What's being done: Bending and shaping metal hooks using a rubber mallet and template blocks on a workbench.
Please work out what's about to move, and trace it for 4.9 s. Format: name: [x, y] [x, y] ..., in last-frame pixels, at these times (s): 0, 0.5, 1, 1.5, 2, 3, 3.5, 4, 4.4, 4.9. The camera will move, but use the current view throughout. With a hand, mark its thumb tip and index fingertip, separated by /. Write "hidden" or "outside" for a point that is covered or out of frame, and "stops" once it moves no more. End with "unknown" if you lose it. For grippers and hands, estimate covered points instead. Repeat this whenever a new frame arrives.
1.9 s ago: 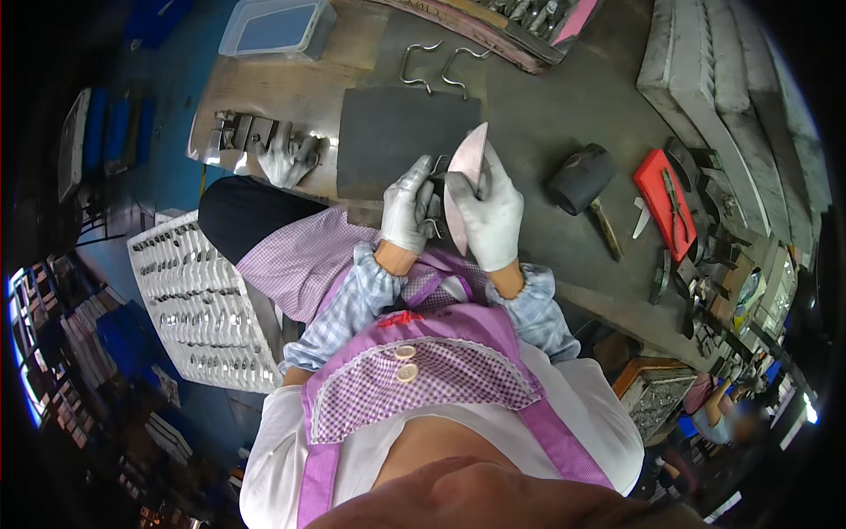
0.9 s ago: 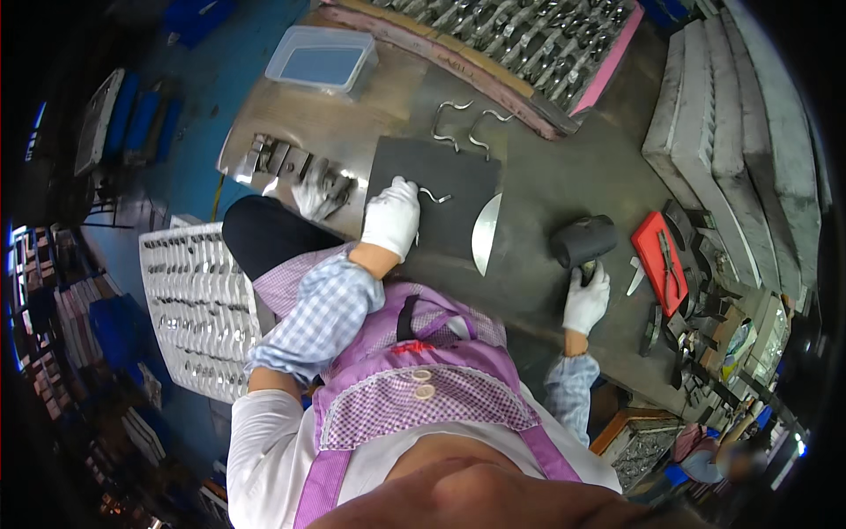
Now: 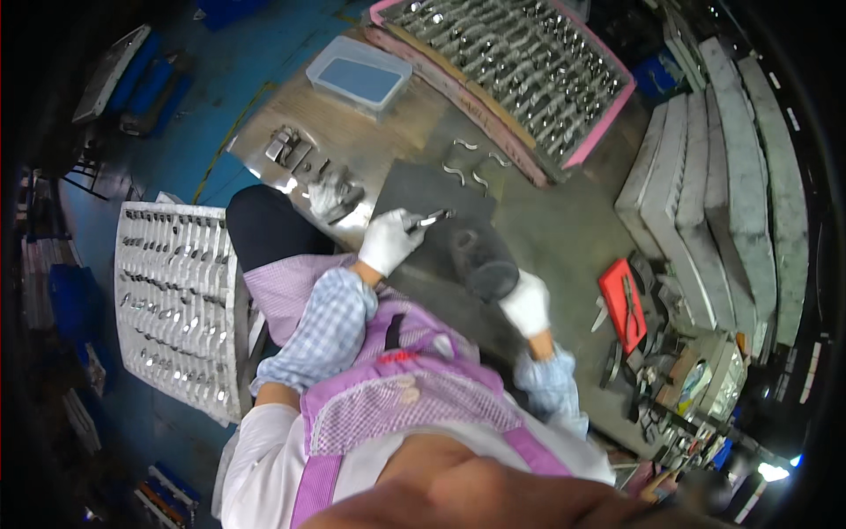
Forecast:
black rubber mallet: [489, 267] [548, 253] [548, 253] [548, 253] [548, 253] [543, 279] [492, 257] [553, 267] stops
half-moon metal template: [479, 251] [486, 239] [483, 242] [454, 252] [462, 237] [454, 219] [454, 219] [462, 226] [471, 239] [440, 249]
curved metal hook: [426, 221] [453, 248] [441, 256] [423, 270] [421, 245] [414, 219] stops
curved metal hook: [449, 159] [449, 159] [449, 159] [449, 159] [449, 159] [430, 155] [389, 208] [432, 243] [433, 250] [415, 267]
left hand: [419, 232]/[419, 221] [439, 225]/[462, 249] [434, 230]/[445, 246] [416, 241]/[424, 246] [423, 218]/[419, 225] [428, 165]/[412, 153] [401, 210]/[388, 213] [425, 218]/[440, 232] [426, 225]/[443, 237] [413, 234]/[417, 236]
right hand: [496, 284]/[502, 270] [481, 254]/[503, 231] [479, 252]/[488, 240] [437, 258]/[461, 220] [439, 243]/[457, 215] [533, 276]/[526, 283] [520, 257]/[529, 250] [437, 251]/[472, 219] [452, 250]/[475, 224] [420, 257]/[437, 220]

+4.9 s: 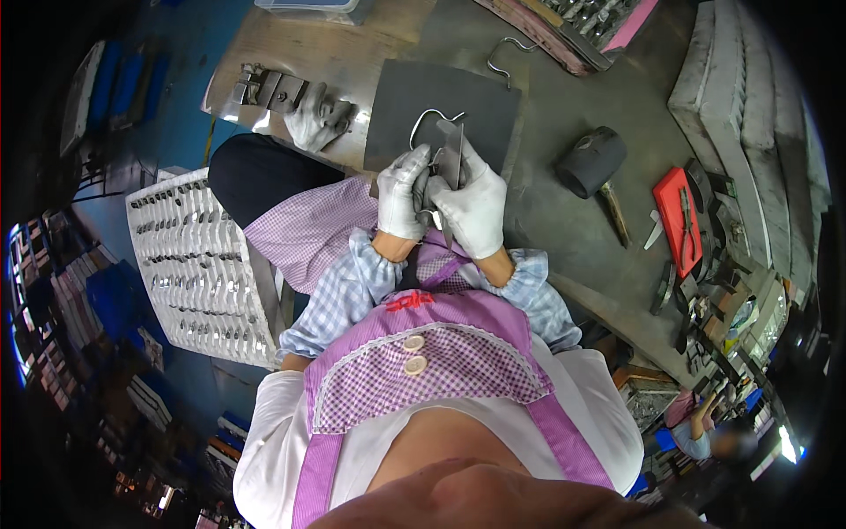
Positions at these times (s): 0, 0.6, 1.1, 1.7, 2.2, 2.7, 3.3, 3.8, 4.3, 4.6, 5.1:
black rubber mallet: [599, 177] [590, 179] [592, 181] [578, 122] [601, 180] [591, 194] [591, 194] [591, 194] [591, 194] [610, 187] hidden
half-moon metal template: [451, 165] [497, 162] [497, 162] [497, 162] [497, 162] [499, 150] [484, 167] [466, 174] [500, 176] [495, 159] [495, 159]
curved metal hook: [426, 189] [408, 70] [392, 99] [377, 129] [377, 129] [377, 129] [377, 129] [377, 129] [384, 121] [411, 119] hidden
curved metal hook: [493, 50] [493, 50] [502, 54] [456, 139] [458, 161] [467, 172] [446, 181] [437, 196] [381, 136] [407, 133] hidden
left hand: [419, 151]/[427, 151] [407, 75]/[398, 69] [491, 50]/[474, 37] [454, 125]/[438, 130] [451, 135]/[443, 155] [459, 138]/[476, 157] [436, 150]/[446, 150] [432, 153]/[438, 153] [379, 120]/[381, 104] [411, 122]/[413, 104] [397, 140]/[393, 132]
right hand: [429, 177]/[446, 129] [586, 195]/[613, 180] [587, 195]/[612, 183] [571, 143]/[561, 153] [610, 209]/[621, 199] [484, 167]/[514, 133] [468, 171]/[498, 125] [442, 183]/[467, 126] [504, 174]/[528, 146] [574, 178]/[603, 156] [469, 126]/[469, 99]

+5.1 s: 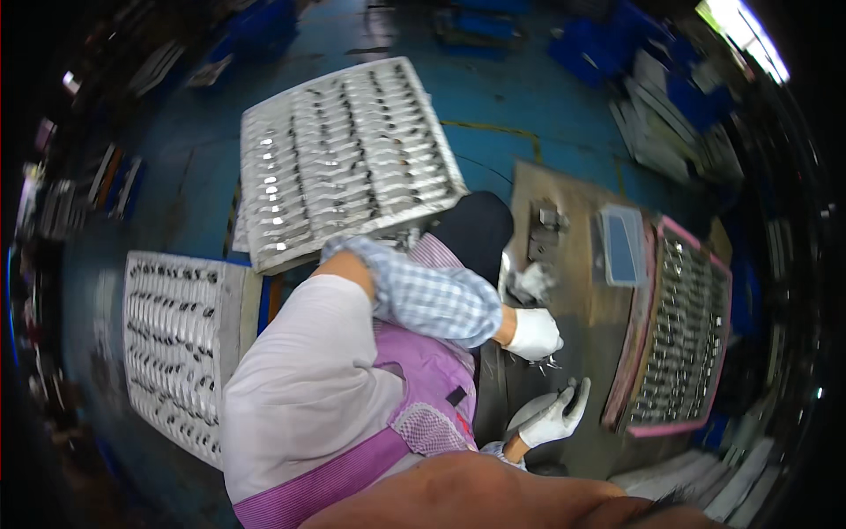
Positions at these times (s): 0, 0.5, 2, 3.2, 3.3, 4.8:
white foam tray full of hooks: [344, 161] [344, 161] [344, 161] [347, 160] [346, 159] [400, 168]
left hand: [539, 349]/[541, 342] [283, 141]/[284, 130] [285, 121]/[285, 114] [402, 230]/[410, 206] [403, 230]/[410, 206] [532, 322]/[551, 320]
right hand: [573, 393]/[586, 384] [550, 329]/[558, 318] [544, 334]/[555, 327] [536, 318]/[542, 308] [536, 319]/[542, 309] [517, 386]/[535, 375]

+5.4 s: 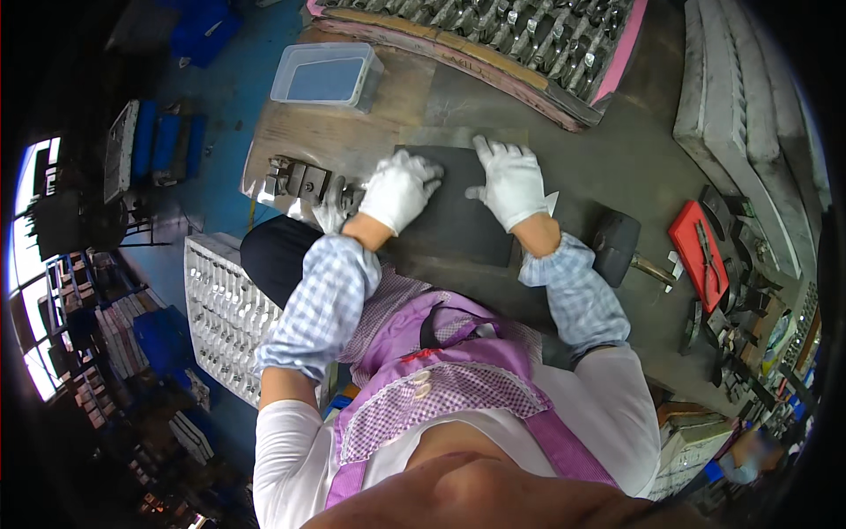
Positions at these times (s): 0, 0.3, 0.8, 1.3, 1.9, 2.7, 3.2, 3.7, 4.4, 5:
dark gray square mat: [452, 206] [455, 211] [457, 224] [458, 226] [449, 192] [468, 186] [454, 149] [467, 167] [463, 192] [484, 183]
left hand: [438, 190]/[440, 166] [435, 189]/[438, 135] [445, 190]/[443, 169] [446, 188]/[447, 169] [400, 211]/[429, 177] [446, 213]/[438, 165] [378, 208]/[380, 190] [427, 222]/[417, 219] [437, 212]/[421, 181] [457, 190]/[443, 154]
right hand: [473, 190]/[481, 143] [478, 195]/[484, 145] [478, 201]/[473, 170] [483, 190]/[463, 170] [487, 198]/[460, 180] [462, 217]/[445, 178] [490, 196]/[511, 163] [486, 143]/[492, 113] [453, 194]/[454, 156] [581, 126]/[581, 106]

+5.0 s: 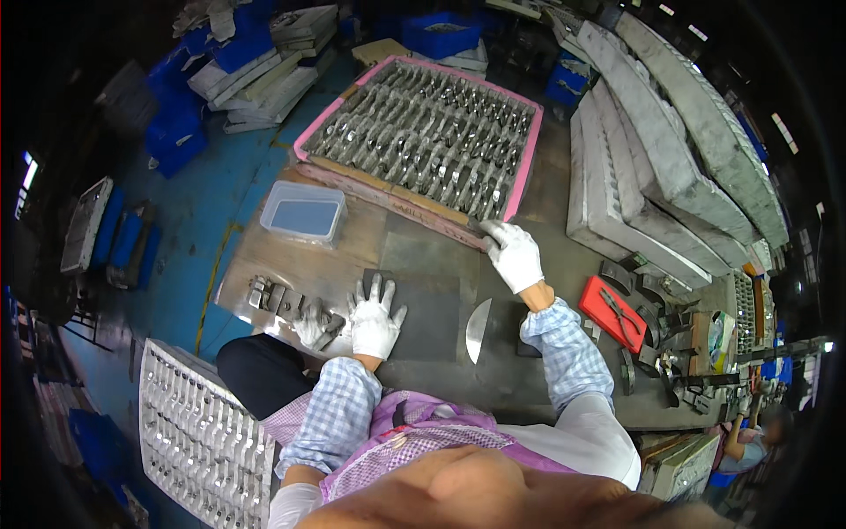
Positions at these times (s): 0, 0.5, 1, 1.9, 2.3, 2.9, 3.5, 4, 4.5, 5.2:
mostly empty white foam tray: [714, 126] [638, 79] [570, 119] [410, 234] [331, 230] [152, 454] [187, 468] stops
bunch of curved metal hooks: hidden hidden hidden [300, 376] [300, 376] [300, 376] [300, 376] outside outside [168, 510]
left hand: [402, 311]/[389, 284] [385, 311]/[374, 288] [344, 302]/[335, 285] [308, 257]/[333, 243] [231, 330]/[236, 299] outside outside [232, 497]/[224, 496] [221, 497]/[205, 489] [219, 500]/[200, 493]
right hand: [485, 241]/[483, 228] [585, 65]/[587, 63] [550, 144]/[559, 116] [708, 330]/[742, 306] [656, 218]/[625, 189] [195, 385]/[188, 369] [252, 440]/[235, 406] [317, 402]/[306, 394] [349, 377]/[337, 371] [347, 337]/[334, 332]

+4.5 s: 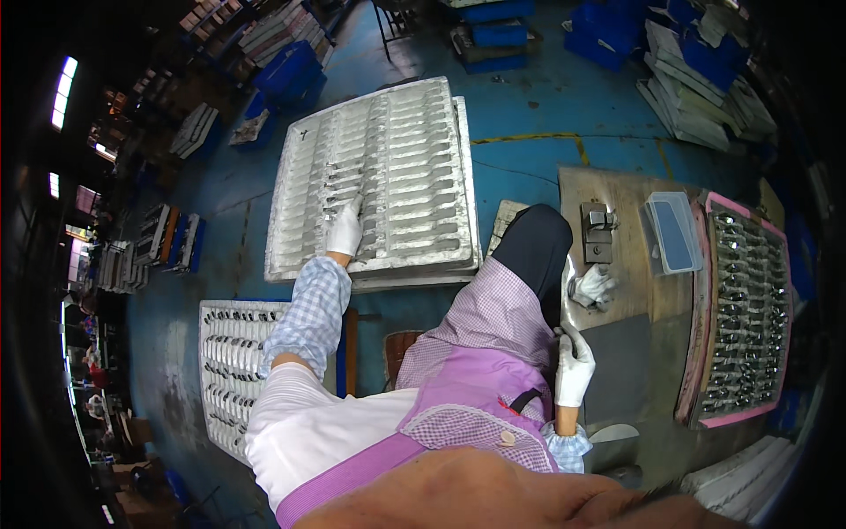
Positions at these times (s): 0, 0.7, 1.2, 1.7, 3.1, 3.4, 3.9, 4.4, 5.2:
black rubber mallet: [621, 477] [621, 477] [621, 477] [621, 477] [621, 477] [621, 477] [621, 477] [621, 477] [689, 449]
half-moon metal template: [611, 434] [611, 434] [611, 434] [611, 434] [611, 434] [623, 426] [621, 426] [623, 429] [628, 405]
bunch of curved metal hooks: [344, 189] [354, 184] [345, 194] [345, 193] [612, 276] [626, 287] [617, 301] stops
curved metal hook: hidden hidden hidden hidden hidden hidden [670, 335] [595, 347] [615, 356]
left hand: [359, 218]/[359, 199] [354, 217]/[351, 194] [358, 207]/[353, 186] [361, 206]/[353, 187] [646, 303]/[652, 303] [651, 353]/[658, 349] [656, 352]/[659, 355] [611, 344]/[606, 339] [622, 354]/[610, 349]
right hand: [565, 340]/[565, 326] [592, 323]/[594, 309] [590, 324]/[592, 309] [590, 323]/[593, 308] [594, 372]/[619, 364] [601, 419]/[627, 423] [603, 443]/[632, 437] [607, 434]/[630, 437] [659, 451]/[646, 445]

